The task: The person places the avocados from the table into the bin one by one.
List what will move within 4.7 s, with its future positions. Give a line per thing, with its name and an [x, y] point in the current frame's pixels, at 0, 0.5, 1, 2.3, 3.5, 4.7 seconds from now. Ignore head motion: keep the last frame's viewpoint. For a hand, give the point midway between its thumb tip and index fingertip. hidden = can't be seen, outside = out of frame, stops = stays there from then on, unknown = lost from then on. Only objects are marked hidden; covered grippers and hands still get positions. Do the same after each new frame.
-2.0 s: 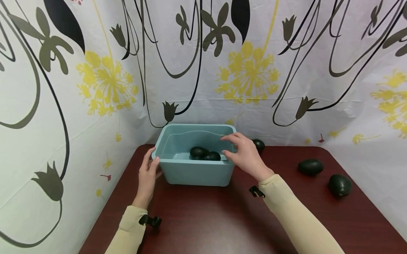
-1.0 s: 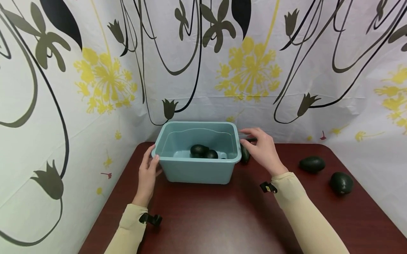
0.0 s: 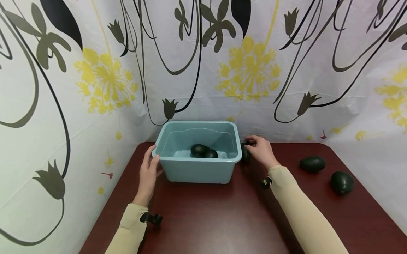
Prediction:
right hand: [249, 142] [247, 147] [245, 147] [244, 148] [243, 152] [247, 156]

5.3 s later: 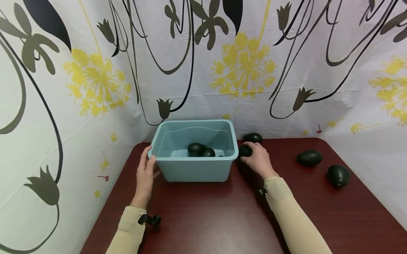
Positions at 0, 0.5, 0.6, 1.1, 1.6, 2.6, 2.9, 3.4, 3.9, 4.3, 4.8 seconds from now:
dark green avocado: [245, 151] [247, 147] [249, 146] [251, 142] [250, 138] [237, 138] [230, 139] [222, 138] [216, 139] [213, 140] [213, 141]
right hand: [246, 150] [249, 147] [250, 146] [252, 141] [251, 137] [237, 137] [231, 138] [222, 138] [216, 139] [213, 139] [213, 141]

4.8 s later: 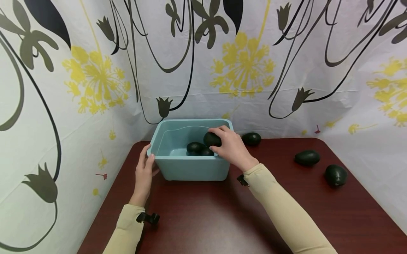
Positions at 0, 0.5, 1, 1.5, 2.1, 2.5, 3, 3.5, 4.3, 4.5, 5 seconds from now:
right hand: [212, 140] [214, 140] [217, 137] [223, 135] [237, 127] [242, 126] [245, 128] [248, 131] [254, 136] [254, 138] [251, 141]

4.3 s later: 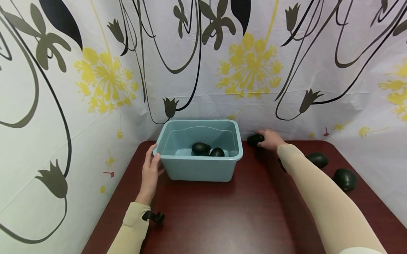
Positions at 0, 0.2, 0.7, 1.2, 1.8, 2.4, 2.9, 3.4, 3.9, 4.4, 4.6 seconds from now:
dark green avocado: [256, 140] [256, 141] [254, 142] [253, 144] [252, 148] [253, 152] [253, 156] [254, 157] [256, 158] [256, 156] [257, 155]
right hand: [260, 138] [260, 140] [257, 142] [256, 144] [254, 147] [254, 151] [255, 154] stops

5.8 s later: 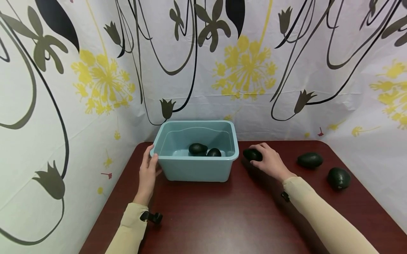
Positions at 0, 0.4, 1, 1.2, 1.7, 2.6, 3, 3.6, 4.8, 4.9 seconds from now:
dark green avocado: [253, 155] [253, 155] [255, 156] [256, 156] [256, 156] [257, 156] [257, 155] [258, 154] [252, 147] [251, 146]

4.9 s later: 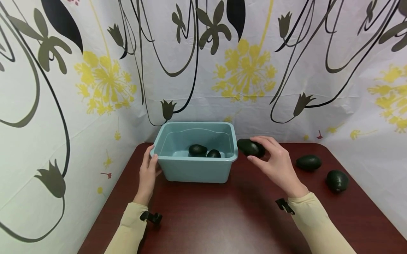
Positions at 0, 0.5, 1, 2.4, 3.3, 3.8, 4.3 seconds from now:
dark green avocado: [251, 147] [245, 145] [239, 142] [225, 136] [220, 143] [219, 146] hidden
right hand: [254, 149] [248, 146] [241, 143] [226, 138] [220, 145] [220, 145] [223, 142]

